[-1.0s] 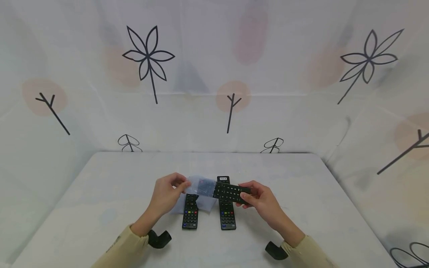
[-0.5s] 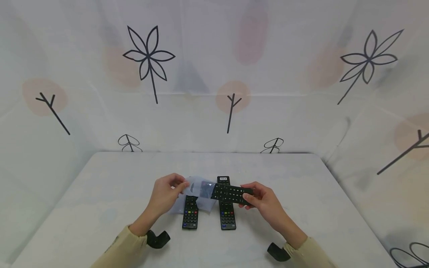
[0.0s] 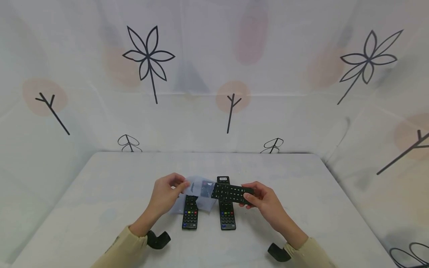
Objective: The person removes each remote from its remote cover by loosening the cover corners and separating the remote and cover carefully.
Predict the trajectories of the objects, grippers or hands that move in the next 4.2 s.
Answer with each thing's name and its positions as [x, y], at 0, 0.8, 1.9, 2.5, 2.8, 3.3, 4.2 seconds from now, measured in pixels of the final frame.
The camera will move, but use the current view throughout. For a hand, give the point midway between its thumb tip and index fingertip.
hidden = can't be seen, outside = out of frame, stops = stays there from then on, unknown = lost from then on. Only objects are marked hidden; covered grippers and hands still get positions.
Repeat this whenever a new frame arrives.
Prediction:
black remote with red power button: [228, 192] [226, 196] [232, 203] [242, 198] [245, 194] [251, 194] [265, 193]
translucent pale blue remote cover: [199, 187] [195, 189] [199, 199] [199, 195] [201, 195] [204, 194] [226, 197]
left hand: [193, 184] [191, 186] [194, 198] [193, 195] [194, 194] [199, 191] [221, 191]
right hand: [249, 192] [247, 196] [251, 200] [260, 195] [264, 191] [272, 186] [283, 182]

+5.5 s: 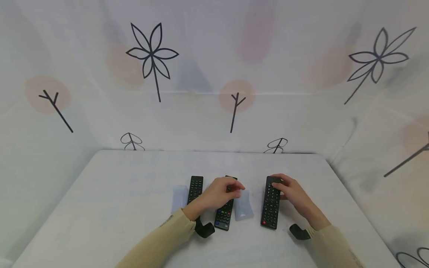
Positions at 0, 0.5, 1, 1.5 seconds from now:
black remote with red power button: [271, 202] [266, 202] [263, 200] [260, 200]
right hand: [278, 180] [272, 182] [271, 181] [266, 181]

